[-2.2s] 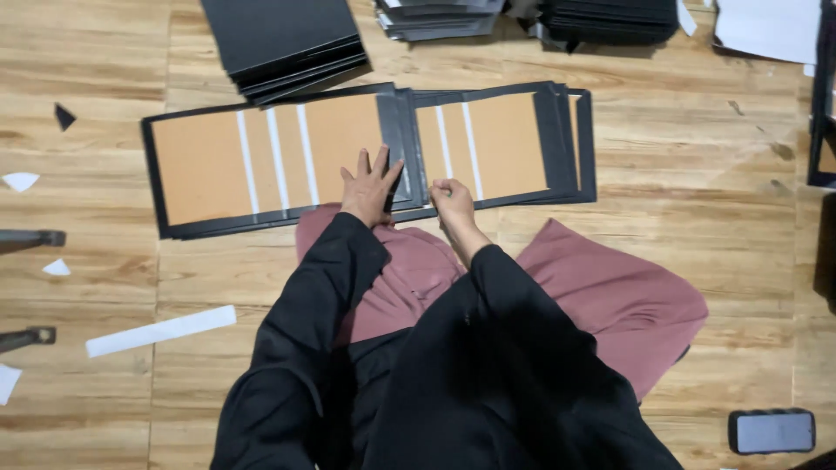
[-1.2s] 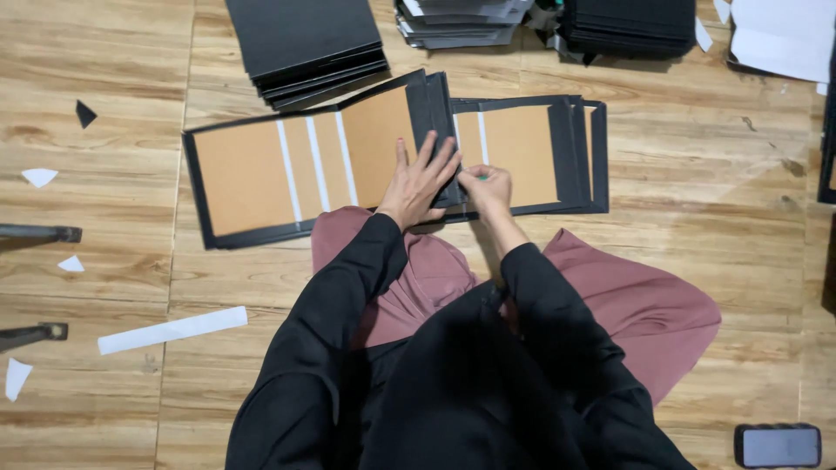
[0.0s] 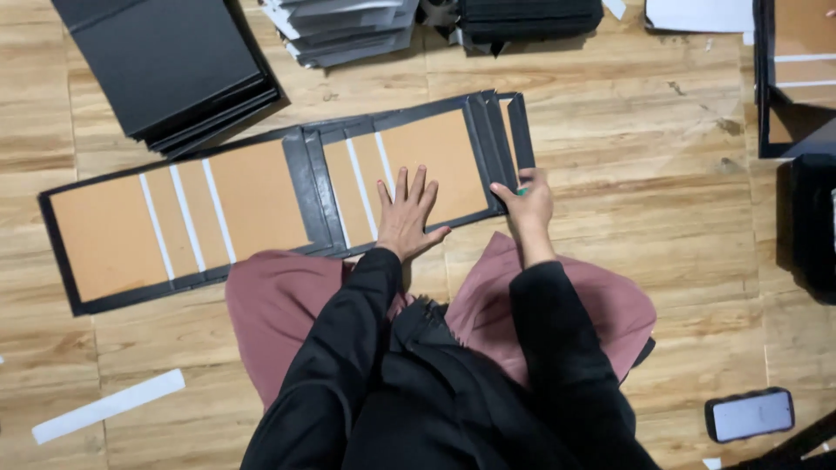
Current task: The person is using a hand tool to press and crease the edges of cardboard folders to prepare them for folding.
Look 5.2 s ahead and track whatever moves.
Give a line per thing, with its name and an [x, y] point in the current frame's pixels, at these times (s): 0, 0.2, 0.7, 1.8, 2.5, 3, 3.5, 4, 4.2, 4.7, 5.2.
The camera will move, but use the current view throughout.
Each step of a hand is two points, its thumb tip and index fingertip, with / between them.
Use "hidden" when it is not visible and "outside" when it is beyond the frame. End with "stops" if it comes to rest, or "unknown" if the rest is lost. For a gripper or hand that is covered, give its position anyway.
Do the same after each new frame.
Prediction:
green hand tool: [522, 192] [521, 186] [477, 170] [512, 250] [363, 234] [456, 191] [501, 210] [513, 213] [500, 187] [458, 111] [510, 208]
black-edged cardboard folder: hidden hidden hidden hidden [327, 195] [340, 180] [360, 190] [358, 189] [360, 185] [363, 184] [357, 189]
left hand: [450, 230]/[434, 183] [453, 220]/[436, 183] [455, 215]/[438, 179] [340, 241]/[311, 179] [239, 297]/[222, 247] [229, 280]/[208, 247] [430, 237]/[424, 189] [452, 228]/[447, 183] [452, 222]/[446, 179] [454, 223]/[447, 179] [445, 222]/[437, 183]
right hand: [496, 189]/[520, 176] [515, 190]/[521, 164] [483, 173]/[478, 163] [509, 238]/[494, 227] [342, 241]/[351, 232] [431, 191]/[442, 189] [487, 207]/[490, 200] [517, 200]/[507, 181] [496, 198]/[502, 163] [457, 122]/[458, 106] [513, 217]/[516, 202]

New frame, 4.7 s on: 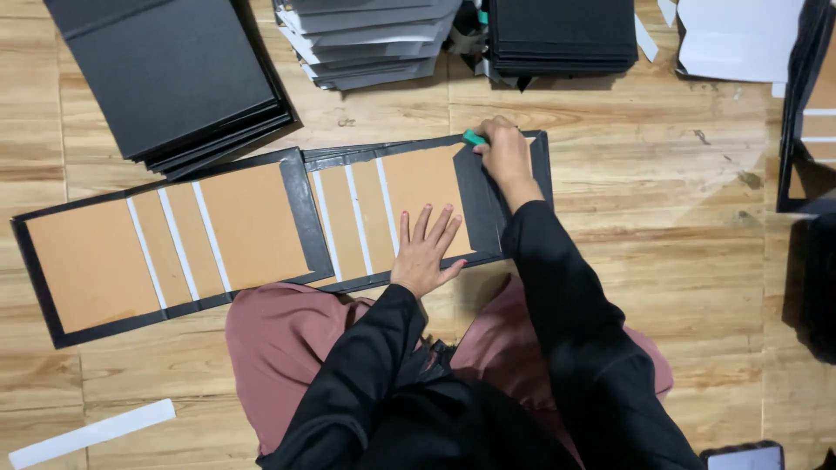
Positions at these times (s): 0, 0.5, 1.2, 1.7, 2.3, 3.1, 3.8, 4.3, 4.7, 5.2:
green hand tool: [475, 138] [523, 246] [398, 248] [280, 248] [231, 201] [225, 190] [144, 430] [268, 308] [274, 311] [266, 294]
black-edged cardboard folder: [178, 245] [178, 245] [115, 272] [89, 271] [114, 277] [114, 248] outside hidden hidden hidden
black-edged cardboard folder: [372, 214] [366, 220] [277, 231] hidden hidden hidden hidden hidden hidden hidden
stack of black-edged cardboard folders: [533, 163] [533, 163] [319, 220] [125, 245] [124, 264] [127, 240] outside [58, 328] [71, 336] [36, 300]
left hand: [465, 262]/[461, 216] [456, 262]/[450, 219] [90, 324]/[32, 335] [104, 325]/[34, 325] [152, 323]/[144, 328] [146, 292]/[155, 301] outside outside [56, 398]/[47, 322] outside
right hand: [473, 150]/[476, 134] [525, 256]/[529, 242] [372, 256]/[398, 262] [247, 255]/[274, 236] [231, 222]/[210, 173] [211, 217]/[226, 180] [127, 421]/[42, 410] [258, 310]/[227, 301] [273, 303]/[221, 297] [228, 298]/[245, 291]

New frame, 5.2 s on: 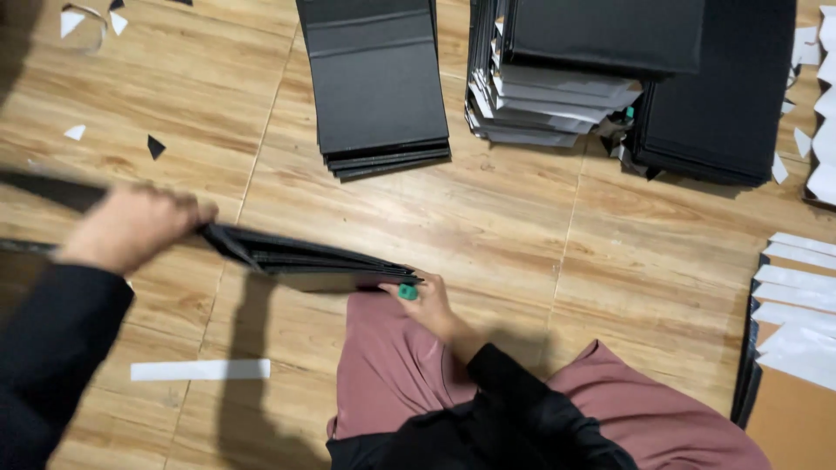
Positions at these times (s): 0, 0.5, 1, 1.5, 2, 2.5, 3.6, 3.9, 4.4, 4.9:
green hand tool: [408, 292] [407, 154] [763, 388] outside outside outside outside outside hidden hidden
stack of black-edged cardboard folders: [235, 244] [391, 48] [426, 79] stops
stack of cardboard folders with white flaps: [794, 379] [794, 379] [794, 379] [794, 379] [795, 416] [812, 425] outside outside [677, 247] [550, 249]
right hand: [383, 286]/[398, 285] [391, 133]/[394, 157] [770, 392]/[755, 389] outside outside outside/[826, 450] outside outside [746, 336]/[736, 325] [628, 369]/[626, 356]

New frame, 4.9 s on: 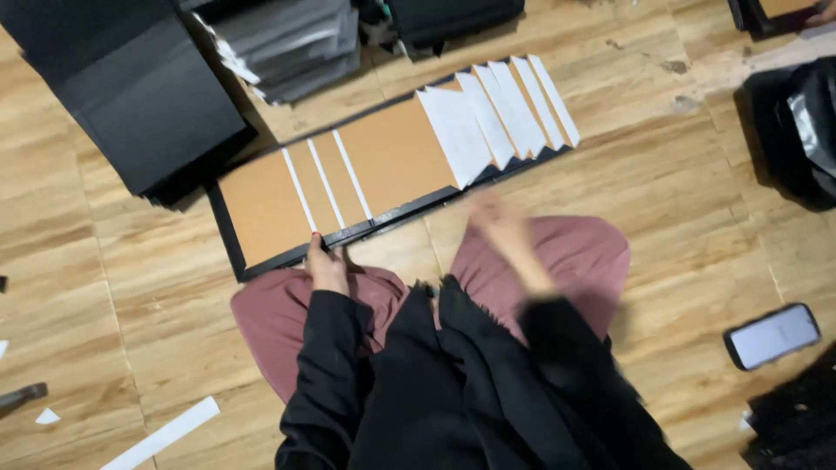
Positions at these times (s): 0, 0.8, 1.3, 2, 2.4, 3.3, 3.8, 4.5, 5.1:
green hand tool: hidden [619, 337] [758, 373] [473, 135] [405, 117] [438, 165] [443, 201] [477, 216] [470, 198]
stack of cardboard folders with white flaps: [392, 163] [459, 120] stops
black-edged cardboard folder: [327, 185] [316, 183] [305, 172] [302, 170] [297, 170] [297, 170] [292, 167] [212, 213] [212, 213]
black-edged cardboard folder: hidden hidden hidden [384, 73] [384, 73] [384, 73] [384, 73] [384, 73] [400, 95]
left hand: [312, 230]/[312, 252] [403, 204]/[393, 167] [430, 166]/[443, 164] [411, 184]/[430, 158] [409, 182]/[421, 162] [402, 177]/[410, 151] [400, 168]/[412, 136] [401, 175]/[423, 146] [456, 153]/[486, 140]
right hand: [475, 217]/[478, 209] [621, 335]/[615, 346] [760, 349]/[796, 381] [472, 120]/[469, 117] [402, 120]/[404, 108] [426, 164]/[436, 160] [440, 203]/[444, 192] [484, 197]/[463, 199] [487, 166]/[463, 181]

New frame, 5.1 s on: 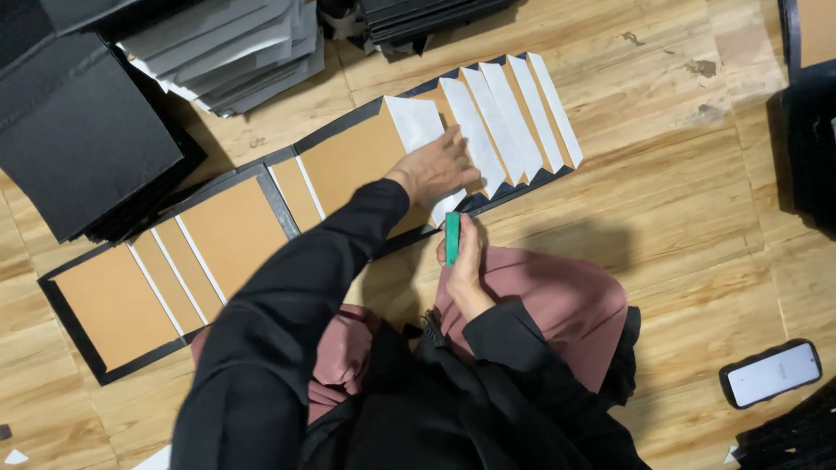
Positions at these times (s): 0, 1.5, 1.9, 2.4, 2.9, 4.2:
green hand tool: [452, 238] [425, 239] [364, 134] [477, 219] [480, 233] [488, 219]
black-edged cardboard folder: [353, 170] [282, 198] [276, 205] [310, 205] [273, 232] [273, 232]
left hand: [436, 188]/[470, 174] [384, 218]/[376, 214] [375, 218]/[372, 194] [410, 223]/[420, 195] [412, 195]/[418, 176] [469, 188]/[491, 171]
right hand: [469, 214]/[442, 226] [428, 249]/[426, 236] [375, 153]/[370, 137] [479, 228]/[481, 217] [465, 216]/[474, 210] [467, 219]/[489, 202]

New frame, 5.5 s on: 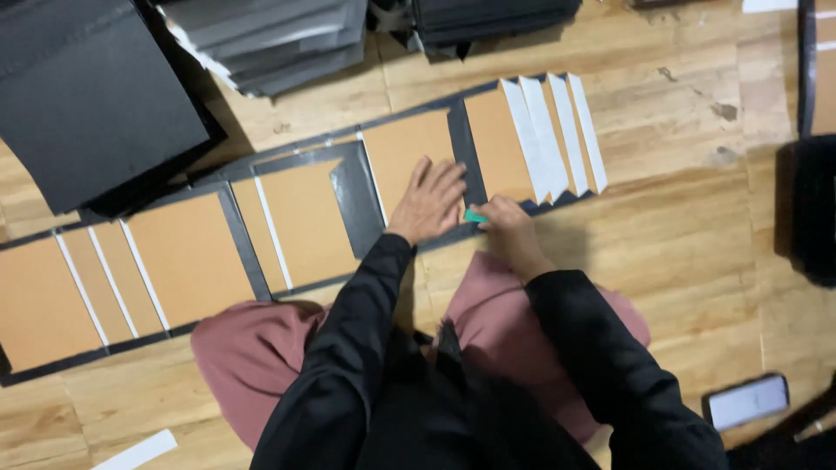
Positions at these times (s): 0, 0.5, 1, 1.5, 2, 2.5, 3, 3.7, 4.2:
green hand tool: [475, 217] [459, 128] [489, 229] [524, 230] [522, 233] [540, 220] [542, 223] [500, 145] [509, 198]
black-edged cardboard folder: [405, 170] [393, 158] [408, 160] [348, 138] [354, 130] [345, 135] stops
left hand: [460, 204]/[461, 182] [442, 191]/[463, 158] [469, 198]/[498, 177] [414, 206]/[422, 189] [445, 120]/[444, 90] [486, 154]/[518, 111] [523, 187]/[534, 182] [491, 217]/[507, 189] [490, 208]/[502, 182]
right hand: [476, 221]/[479, 210] [471, 138]/[471, 128] [497, 237]/[495, 227] [520, 207]/[526, 206] [517, 208]/[522, 213] [517, 215]/[541, 213] [529, 222]/[538, 209] [498, 154]/[501, 139] [505, 200]/[512, 187]

